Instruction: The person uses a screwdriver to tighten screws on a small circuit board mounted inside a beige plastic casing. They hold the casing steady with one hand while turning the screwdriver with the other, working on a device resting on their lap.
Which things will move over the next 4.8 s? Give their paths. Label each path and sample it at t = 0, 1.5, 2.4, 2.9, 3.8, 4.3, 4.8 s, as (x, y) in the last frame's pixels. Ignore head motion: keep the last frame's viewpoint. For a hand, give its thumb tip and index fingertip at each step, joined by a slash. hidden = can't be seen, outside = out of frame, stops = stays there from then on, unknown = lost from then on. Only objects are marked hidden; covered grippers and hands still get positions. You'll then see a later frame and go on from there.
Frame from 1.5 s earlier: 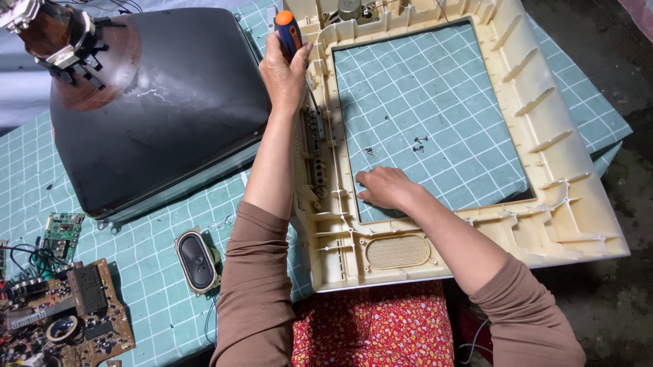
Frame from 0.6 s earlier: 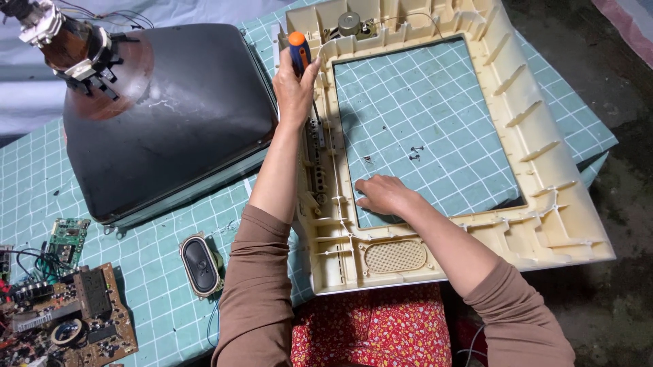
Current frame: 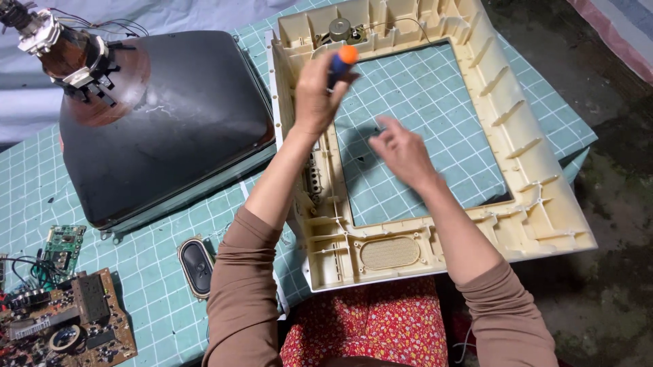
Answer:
blue and orange screwdriver: (334, 80) (453, 66) (440, 70) (434, 72) (387, 96) stops
left hand: (358, 75)/(341, 52) (366, 109)/(369, 109) (373, 127)/(373, 128) (376, 118)/(377, 118) (297, 57)/(298, 62) (292, 65)/(301, 73) (295, 65)/(299, 75)
right hand: (370, 139)/(375, 118) (485, 99)/(486, 83) (477, 95)/(475, 86) (471, 95)/(469, 85) (432, 111)/(426, 99) (429, 109)/(424, 100) (427, 113)/(422, 101)

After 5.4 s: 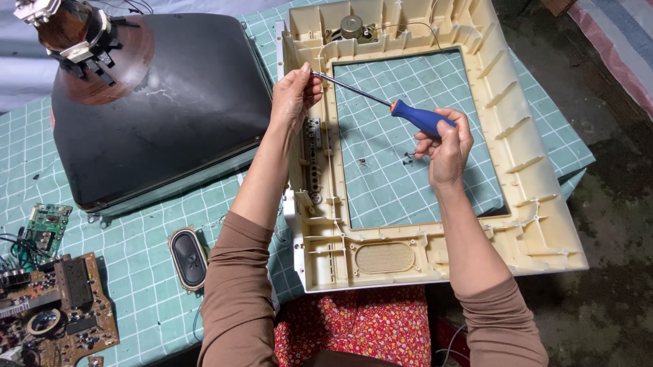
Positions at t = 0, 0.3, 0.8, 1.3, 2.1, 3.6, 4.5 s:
blue and orange screwdriver: (399, 108) (405, 109) (407, 107) (408, 107) (408, 106) (379, 129) (358, 118)
small dark screw: (312, 72) (321, 77) (321, 78) (318, 73) (321, 73) (315, 134) (313, 133)
left hand: (310, 64)/(311, 78) (318, 69)/(320, 83) (318, 71)/(320, 80) (313, 66)/(321, 79) (309, 64)/(319, 73) (283, 190)/(300, 193) (273, 199)/(298, 203)
right hand: (441, 125)/(436, 113) (449, 122)/(441, 114) (454, 112)/(442, 111) (452, 113)/(443, 112) (455, 115)/(446, 111) (413, 117)/(415, 117) (380, 104)/(383, 104)

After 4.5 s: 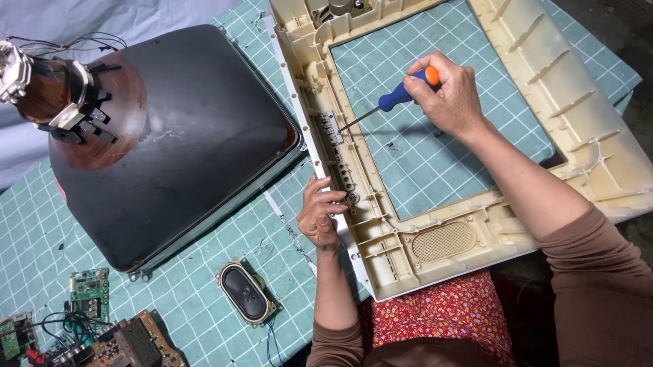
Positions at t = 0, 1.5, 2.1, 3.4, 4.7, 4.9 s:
blue and orange screwdriver: (387, 102) (362, 104) (350, 106) (341, 99) (350, 95) (349, 95)
right hand: (409, 80)/(412, 79) (372, 87)/(375, 77) (366, 95)/(350, 93) (331, 78)/(347, 61) (343, 88)/(367, 52) (341, 74)/(364, 54)

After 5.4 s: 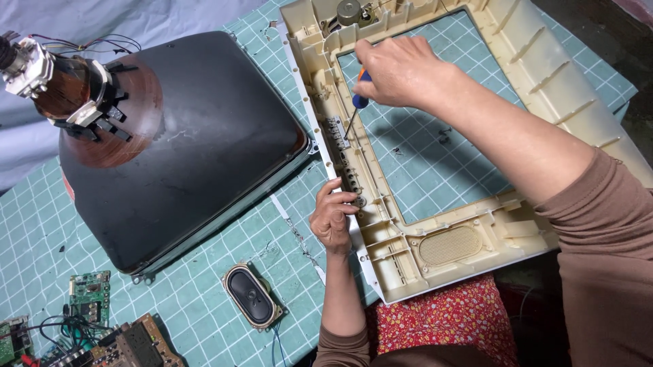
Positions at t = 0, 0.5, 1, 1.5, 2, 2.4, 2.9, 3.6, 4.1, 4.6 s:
right hand: (359, 86)/(375, 60) (358, 80)/(374, 63) (363, 92)/(375, 61) (364, 99)/(365, 65) (361, 95)/(369, 64) (341, 91)/(378, 66) (341, 88)/(380, 64) (366, 93)/(364, 67) (358, 98)/(366, 66) (349, 90)/(360, 64)

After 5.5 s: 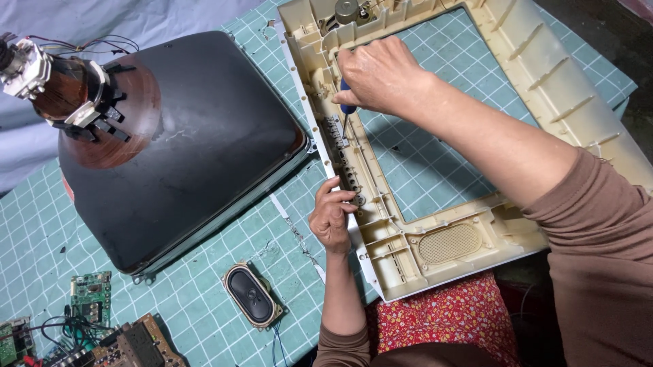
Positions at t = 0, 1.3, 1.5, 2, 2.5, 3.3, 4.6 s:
right hand: (334, 99)/(364, 68) (331, 98)/(365, 68) (342, 97)/(357, 65) (326, 99)/(357, 72) (345, 97)/(352, 65) (337, 103)/(356, 68) (360, 89)/(353, 71)

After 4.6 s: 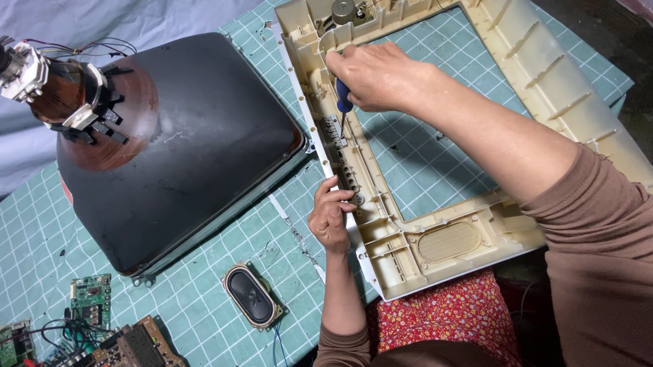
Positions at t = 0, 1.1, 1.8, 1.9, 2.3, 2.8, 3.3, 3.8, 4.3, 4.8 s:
blue and orange screwdriver: (345, 104) (334, 107) (331, 101) (333, 107) (340, 105) (344, 99) (334, 109) (335, 100) (335, 106) (387, 87)
right hand: (357, 89)/(350, 71) (327, 100)/(317, 91) (311, 101)/(324, 77) (319, 105)/(324, 85) (316, 91)/(318, 85) (324, 58)/(320, 64) (300, 95)/(319, 99) (306, 71)/(317, 86) (310, 71)/(322, 88) (398, 26)/(395, 44)

